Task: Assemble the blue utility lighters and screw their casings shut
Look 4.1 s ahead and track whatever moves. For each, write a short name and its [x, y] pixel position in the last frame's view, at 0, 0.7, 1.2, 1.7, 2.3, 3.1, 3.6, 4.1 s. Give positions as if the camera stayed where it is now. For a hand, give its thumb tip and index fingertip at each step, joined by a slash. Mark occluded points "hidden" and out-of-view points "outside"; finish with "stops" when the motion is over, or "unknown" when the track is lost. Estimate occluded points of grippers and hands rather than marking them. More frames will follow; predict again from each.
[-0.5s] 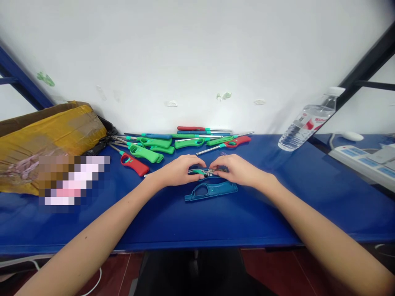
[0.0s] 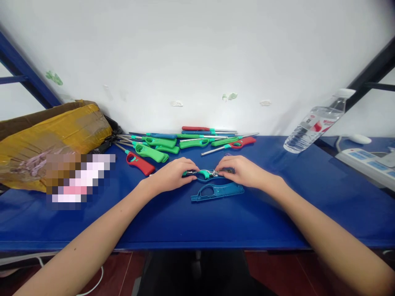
left hand: [196, 178]/[201, 174] [196, 178]/[196, 177] [202, 176]/[198, 174] [205, 179]/[207, 174] [207, 180]/[208, 174] [211, 180]/[207, 174] [208, 181]/[210, 175] [210, 179]/[211, 175]

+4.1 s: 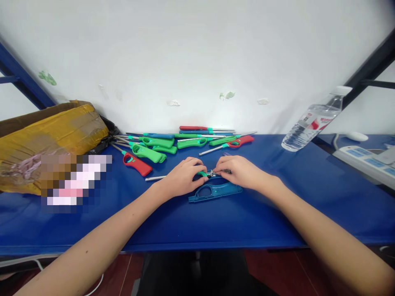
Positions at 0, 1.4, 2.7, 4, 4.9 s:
left hand: [207, 179]/[208, 175] [190, 177]/[192, 177] stops
right hand: [218, 173]/[213, 176] [218, 173]/[212, 176] [221, 171]/[205, 174] stops

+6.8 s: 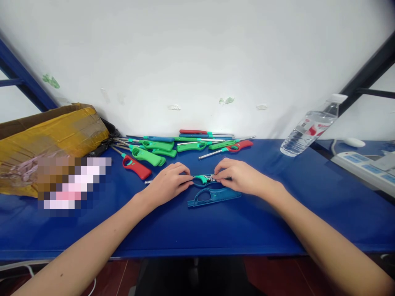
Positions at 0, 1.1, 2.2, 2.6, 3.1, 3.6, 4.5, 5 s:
blue lighter casing half: [215, 197] [207, 198] [227, 155] [236, 155] [208, 170] [206, 177] stops
left hand: [192, 182]/[193, 181] [189, 175]/[191, 169] [186, 181]/[190, 172] [187, 180]/[188, 177] [186, 181]/[188, 177] [187, 183]/[191, 174] [189, 179]/[194, 176] [190, 179]/[194, 175]
right hand: [219, 181]/[215, 183] [209, 202]/[204, 201] [226, 145]/[215, 149] [236, 140]/[219, 147] [210, 179]/[201, 163] [208, 186]/[202, 173] [212, 185]/[205, 175] [212, 184]/[204, 176]

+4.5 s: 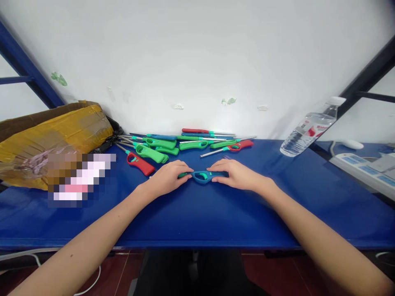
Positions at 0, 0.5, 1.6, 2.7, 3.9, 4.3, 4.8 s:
left hand: [190, 176]/[195, 173] [191, 175]/[196, 173] [195, 175]/[196, 169] [198, 176]/[198, 168] [197, 178]/[198, 167] stops
right hand: [213, 181]/[206, 173] [213, 181]/[205, 173] [217, 174]/[213, 171] [213, 174]/[209, 167] [212, 172]/[208, 170] [211, 174]/[209, 169] [215, 169]/[212, 166]

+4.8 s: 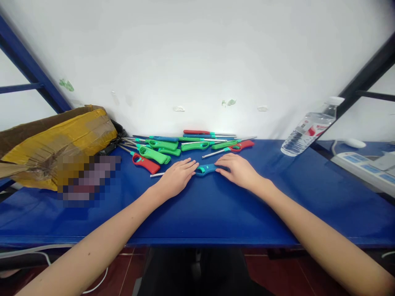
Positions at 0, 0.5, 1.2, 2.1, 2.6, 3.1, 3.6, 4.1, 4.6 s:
small red-handled screwdriver: hidden hidden hidden hidden hidden [231, 157] [240, 152] [234, 161] hidden
left hand: [195, 173]/[200, 166] [145, 148]/[125, 143] [200, 187]/[202, 167] [190, 177]/[192, 165] [190, 170]/[195, 161] [200, 173]/[199, 162] [200, 172]/[200, 163] [200, 172]/[201, 162] [207, 167]/[210, 165]
right hand: [217, 170]/[213, 167] [218, 170]/[214, 169] [215, 172]/[209, 165] [219, 172]/[215, 166] [225, 159]/[224, 157] [229, 157]/[232, 161] [233, 155]/[240, 157] [233, 165]/[235, 165] [212, 165]/[213, 169]

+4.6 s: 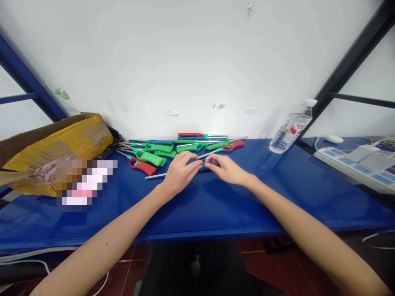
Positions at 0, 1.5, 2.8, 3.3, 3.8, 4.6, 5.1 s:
left hand: [200, 166]/[203, 164] [195, 171]/[192, 164] [195, 172]/[193, 165] [195, 172]/[194, 165] [195, 172]/[194, 165] [199, 177]/[199, 169] [199, 177]/[199, 169]
right hand: [205, 164]/[207, 167] [219, 159]/[220, 161] [221, 163]/[217, 163] [220, 166]/[216, 167] [221, 164]/[219, 169] [222, 167]/[222, 171] [224, 168]/[225, 172]

